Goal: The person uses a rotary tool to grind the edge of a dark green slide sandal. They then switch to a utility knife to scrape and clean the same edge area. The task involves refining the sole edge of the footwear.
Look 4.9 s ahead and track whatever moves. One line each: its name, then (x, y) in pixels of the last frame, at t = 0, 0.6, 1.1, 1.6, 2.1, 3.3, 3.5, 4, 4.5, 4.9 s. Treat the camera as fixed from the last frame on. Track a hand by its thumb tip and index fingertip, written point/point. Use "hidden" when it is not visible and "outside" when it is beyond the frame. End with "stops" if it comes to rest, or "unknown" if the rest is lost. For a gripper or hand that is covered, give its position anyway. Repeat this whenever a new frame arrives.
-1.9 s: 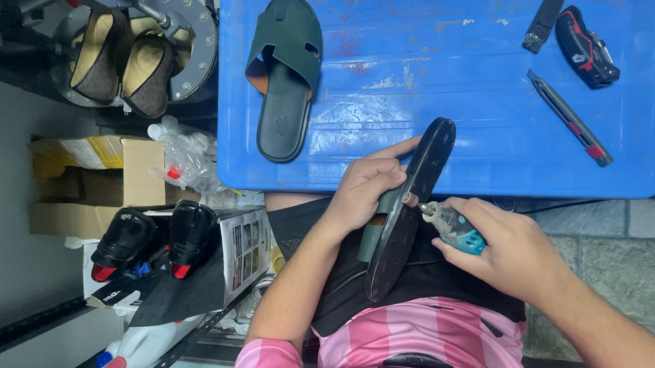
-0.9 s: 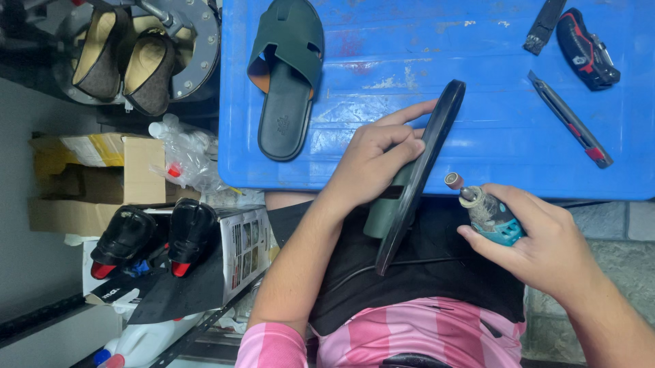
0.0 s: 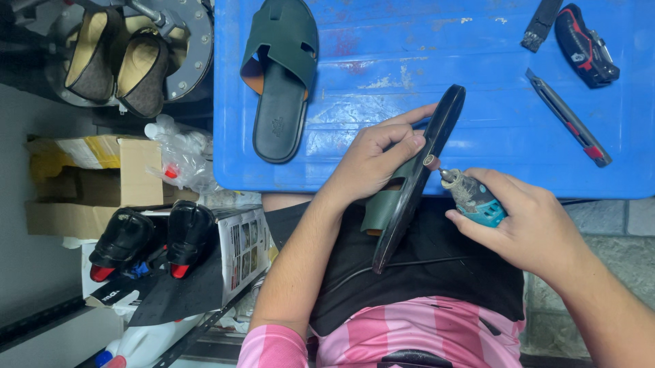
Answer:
teal rotary tool: (478, 201) (474, 212) (471, 220) (471, 225) (473, 215) (462, 241) (464, 237) (477, 229) (471, 233) (464, 248)
left hand: (422, 139)/(430, 158) (420, 140)/(425, 162) (418, 141)/(418, 165) (419, 139)/(422, 159) (419, 136)/(421, 162) (421, 137)/(425, 157) stops
right hand: (454, 219)/(472, 171) (449, 225)/(465, 179) (448, 234)/(461, 187) (445, 239)/(457, 195) (448, 231)/(463, 184) (439, 257)/(444, 216) (440, 251)/(447, 208) (455, 245)/(464, 201) (449, 249)/(455, 207) (444, 262)/(447, 220)

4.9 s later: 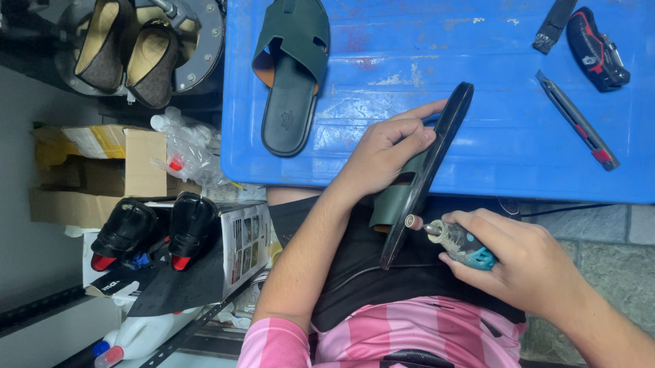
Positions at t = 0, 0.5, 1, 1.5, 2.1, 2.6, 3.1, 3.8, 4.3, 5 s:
dark green slide sandal: (421, 178) (420, 178) (420, 177) (422, 175) (422, 174) (429, 157) (436, 185) stops
teal rotary tool: (468, 247) (468, 244) (462, 251) (490, 221) (490, 205) (499, 211) (506, 248) (488, 241) (484, 244) (484, 254)
left hand: (432, 133)/(431, 156) (431, 133)/(430, 156) (431, 132)/(429, 155) (429, 132)/(421, 143) (389, 276)/(385, 223) (416, 211)/(396, 186) (425, 233)/(410, 209) stops
right hand: (447, 261)/(451, 219) (445, 257)/(451, 217) (441, 264)/(444, 224) (459, 237)/(468, 191) (461, 216)/(465, 174) (469, 222)/(475, 184) (473, 262)/(491, 216) (457, 255)/(478, 205) (455, 257)/(478, 207) (455, 266)/(478, 219)

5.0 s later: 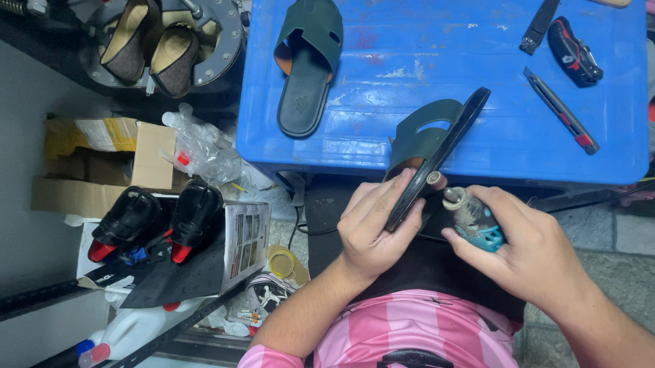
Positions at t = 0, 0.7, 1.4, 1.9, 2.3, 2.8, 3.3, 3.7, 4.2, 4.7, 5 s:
dark green slide sandal: (432, 153) (434, 152) (436, 151) (436, 150) (436, 150) (422, 152) (341, 199) (358, 203) stops
teal rotary tool: (477, 223) (476, 227) (481, 230) (471, 239) (485, 226) (502, 232) (460, 205) (429, 201) (439, 198) (446, 222) (434, 211)
left hand: (419, 202)/(406, 170) (420, 198)/(411, 168) (425, 197)/(415, 165) (425, 200)/(413, 165) (425, 197)/(414, 165) (413, 192)/(394, 163) (350, 208)/(327, 196) (376, 228)/(351, 195) (367, 237)/(347, 163) (364, 229)/(361, 165) (362, 225)/(365, 160)
right hand: (450, 237)/(470, 191) (450, 240)/(467, 195) (453, 241)/(470, 198) (448, 248)/(460, 205) (459, 238)/(479, 193) (466, 241)/(488, 193) (439, 221)/(436, 184) (415, 214)/(400, 178) (421, 222)/(412, 183) (430, 247)/(423, 204) (416, 234)/(415, 192)

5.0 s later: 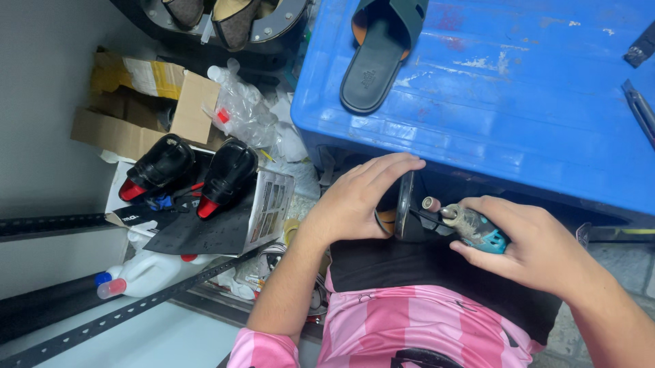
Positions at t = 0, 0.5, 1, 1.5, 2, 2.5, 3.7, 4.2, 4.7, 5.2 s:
dark green slide sandal: (402, 204) (393, 193) (396, 191) (395, 192) (396, 191) (387, 187) (387, 184) (389, 185) (388, 184) (386, 180)
teal rotary tool: (479, 231) (479, 225) (466, 220) (462, 225) (463, 220) (523, 261) (453, 215) (452, 215) (448, 222) (476, 201)
left hand: (398, 228)/(421, 162) (380, 225)/(419, 152) (382, 224)/(419, 152) (382, 226)/(421, 153) (383, 226)/(422, 153) (370, 226)/(416, 148) (371, 224)/(416, 148) (371, 224)/(416, 148) (370, 225)/(415, 148) (376, 226)/(418, 129)
right hand: (453, 250)/(462, 207) (460, 247)/(458, 202) (443, 243)/(449, 194) (439, 246)/(442, 197) (443, 241)/(445, 195) (503, 294)/(479, 233) (431, 237)/(434, 193) (430, 235)/(433, 190) (429, 243)/(428, 201) (452, 223)/(462, 174)

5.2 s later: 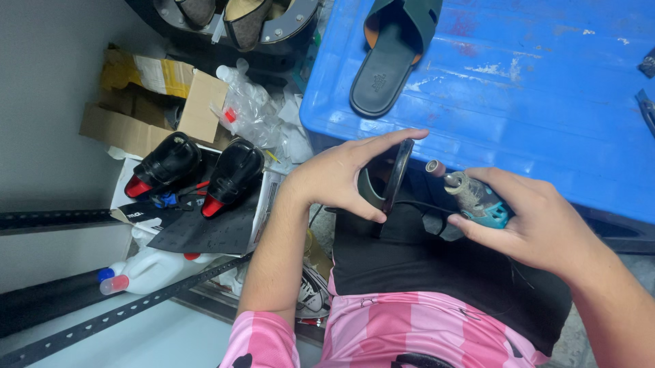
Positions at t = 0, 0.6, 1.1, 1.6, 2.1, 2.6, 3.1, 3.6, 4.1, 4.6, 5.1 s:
dark green slide sandal: (391, 179) (397, 181) (394, 181) (388, 174) (433, 114) (479, 70) (481, 59) (480, 58) (495, 12) (498, 29) (501, 23)
teal rotary tool: (481, 202) (475, 200) (464, 211) (534, 186) (540, 209) (543, 191) (533, 177) (524, 178) (544, 178) (568, 163) (563, 158)
left hand: (380, 224)/(424, 129) (381, 230)/(428, 133) (378, 229)/(426, 133) (349, 174)/(395, 106) (382, 82)/(425, 72) (460, 82)/outside (466, 43)/outside (465, 166)/(436, 94) (463, 102)/(476, 62) (491, 123)/(490, 75) (512, 84)/(511, 29)
right hand: (456, 224)/(467, 175) (451, 220)/(455, 174) (439, 235)/(446, 184) (497, 199)/(515, 159) (571, 196)/(532, 168) (564, 178)/(538, 159) (542, 161)/(526, 139) (531, 164)/(520, 140) (570, 151)/(543, 134) (600, 133)/(570, 127) (593, 134)/(559, 121)

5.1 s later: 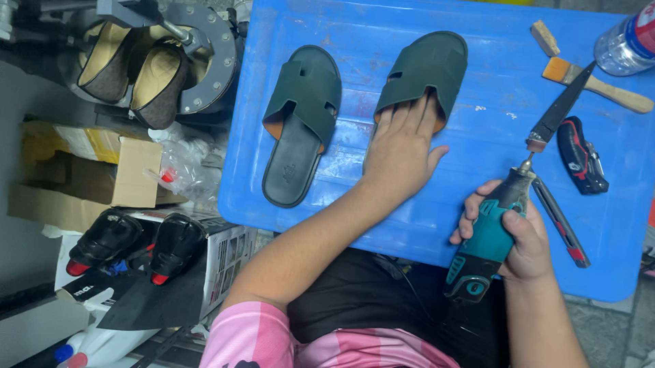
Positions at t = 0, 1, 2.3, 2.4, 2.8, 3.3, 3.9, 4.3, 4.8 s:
dark green slide sandal: (418, 97) (293, 81) (319, 98) stops
dark green slide sandal: (301, 125) (301, 125) (381, 153) (385, 152) (392, 144) (394, 142) (380, 125) (380, 133) (380, 133)
teal rotary tool: (490, 233) (496, 238) (492, 238) (491, 238) (473, 249) (477, 249) (478, 207) (472, 183) (396, 188)
left hand: (439, 149)/(430, 96) (309, 111)/(305, 88) (368, 164)/(376, 123) (375, 169)/(376, 122) (397, 168)/(376, 121) (386, 158)/(374, 114) (403, 156)/(406, 124) (432, 253)/(426, 206) (395, 252)/(372, 173)
right hand: (511, 214)/(484, 189) (517, 217)/(491, 198) (512, 218)/(490, 200) (510, 217)/(488, 201) (500, 239)/(463, 213) (506, 235)/(467, 210) (512, 164)/(482, 165) (501, 134)/(475, 131) (437, 150)/(398, 131)

